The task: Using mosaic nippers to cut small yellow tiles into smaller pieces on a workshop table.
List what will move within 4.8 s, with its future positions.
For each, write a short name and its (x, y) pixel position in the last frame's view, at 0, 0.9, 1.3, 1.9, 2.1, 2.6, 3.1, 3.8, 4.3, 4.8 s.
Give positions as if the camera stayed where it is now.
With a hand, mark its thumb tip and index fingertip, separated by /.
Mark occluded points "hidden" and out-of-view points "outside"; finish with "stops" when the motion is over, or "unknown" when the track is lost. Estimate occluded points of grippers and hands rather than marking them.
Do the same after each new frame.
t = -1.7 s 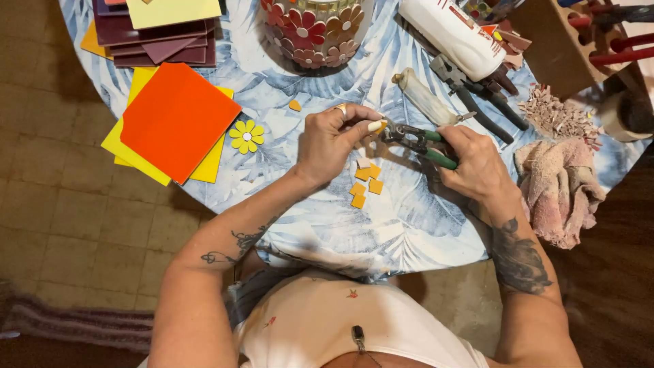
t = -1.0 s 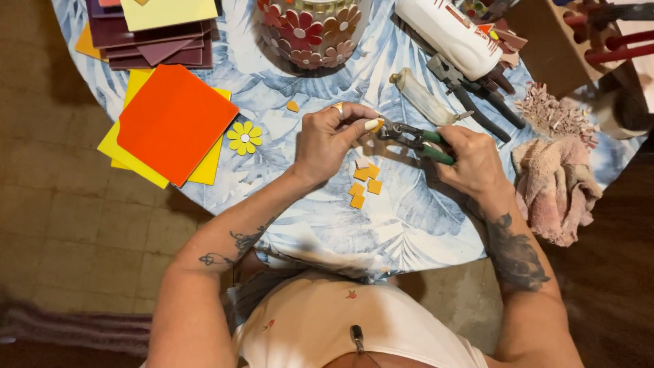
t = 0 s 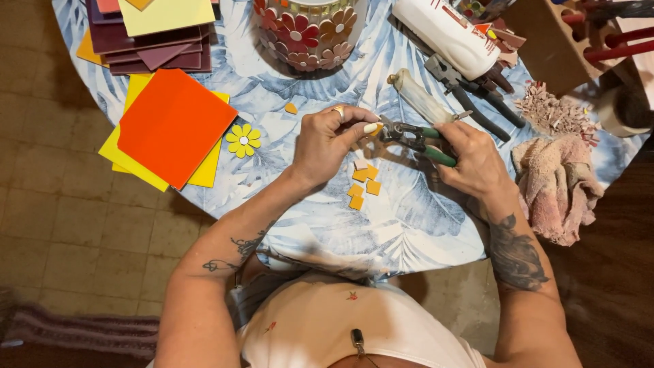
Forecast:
left hand: (370, 126)/(373, 118) (367, 125)/(374, 119) (368, 127)/(373, 122) (369, 127)/(374, 122) (369, 128)/(374, 123) (369, 126)/(375, 102) (373, 128)/(373, 121) (368, 126)/(372, 119) (370, 123)/(374, 108) (371, 125)/(377, 112)

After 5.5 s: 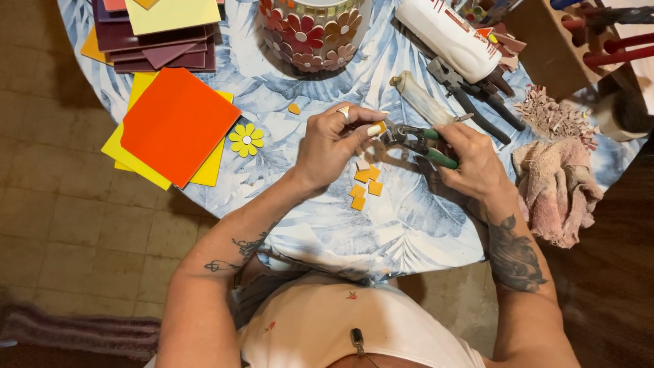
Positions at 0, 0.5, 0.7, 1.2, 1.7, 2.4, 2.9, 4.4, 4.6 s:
left hand: (372, 127)/(380, 115) (373, 127)/(383, 114) (373, 128)/(383, 116) (371, 127)/(384, 118) (372, 128)/(384, 120) (371, 130)/(383, 125) (367, 132)/(379, 130) (373, 128)/(372, 146) (373, 130)/(375, 147)

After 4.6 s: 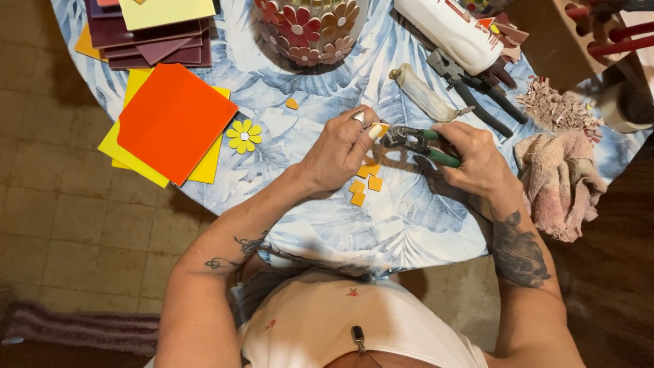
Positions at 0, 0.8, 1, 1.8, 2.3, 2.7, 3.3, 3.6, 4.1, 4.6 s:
left hand: (372, 125)/(374, 142) (373, 127)/(374, 143) (374, 131)/(376, 146) (377, 128)/(374, 143) (381, 128)/(376, 145) (381, 127)/(376, 142) (381, 129)/(374, 145) (383, 133)/(375, 145) (375, 125)/(372, 144) (374, 125)/(370, 143)
right hand: (431, 152)/(429, 131) (427, 149)/(426, 130) (429, 152)/(430, 134) (430, 151)/(430, 132) (428, 153)/(429, 138) (431, 151)/(433, 144) (430, 152)/(429, 132) (429, 154)/(430, 136) stops

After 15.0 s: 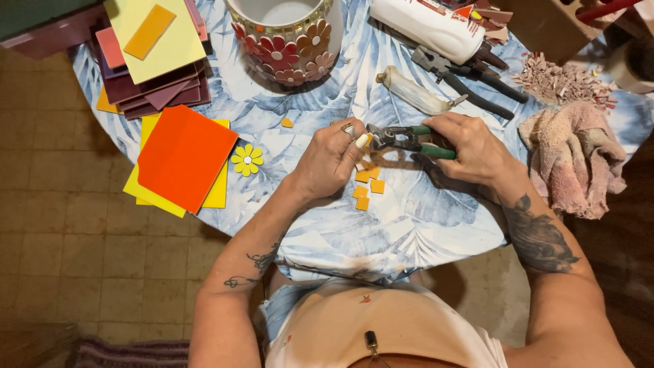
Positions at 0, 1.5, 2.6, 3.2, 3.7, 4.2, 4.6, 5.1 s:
small yellow-orange tile piece: (367, 139) (362, 129) (363, 130) (363, 130) (367, 133) (367, 135) (361, 128) (362, 127)

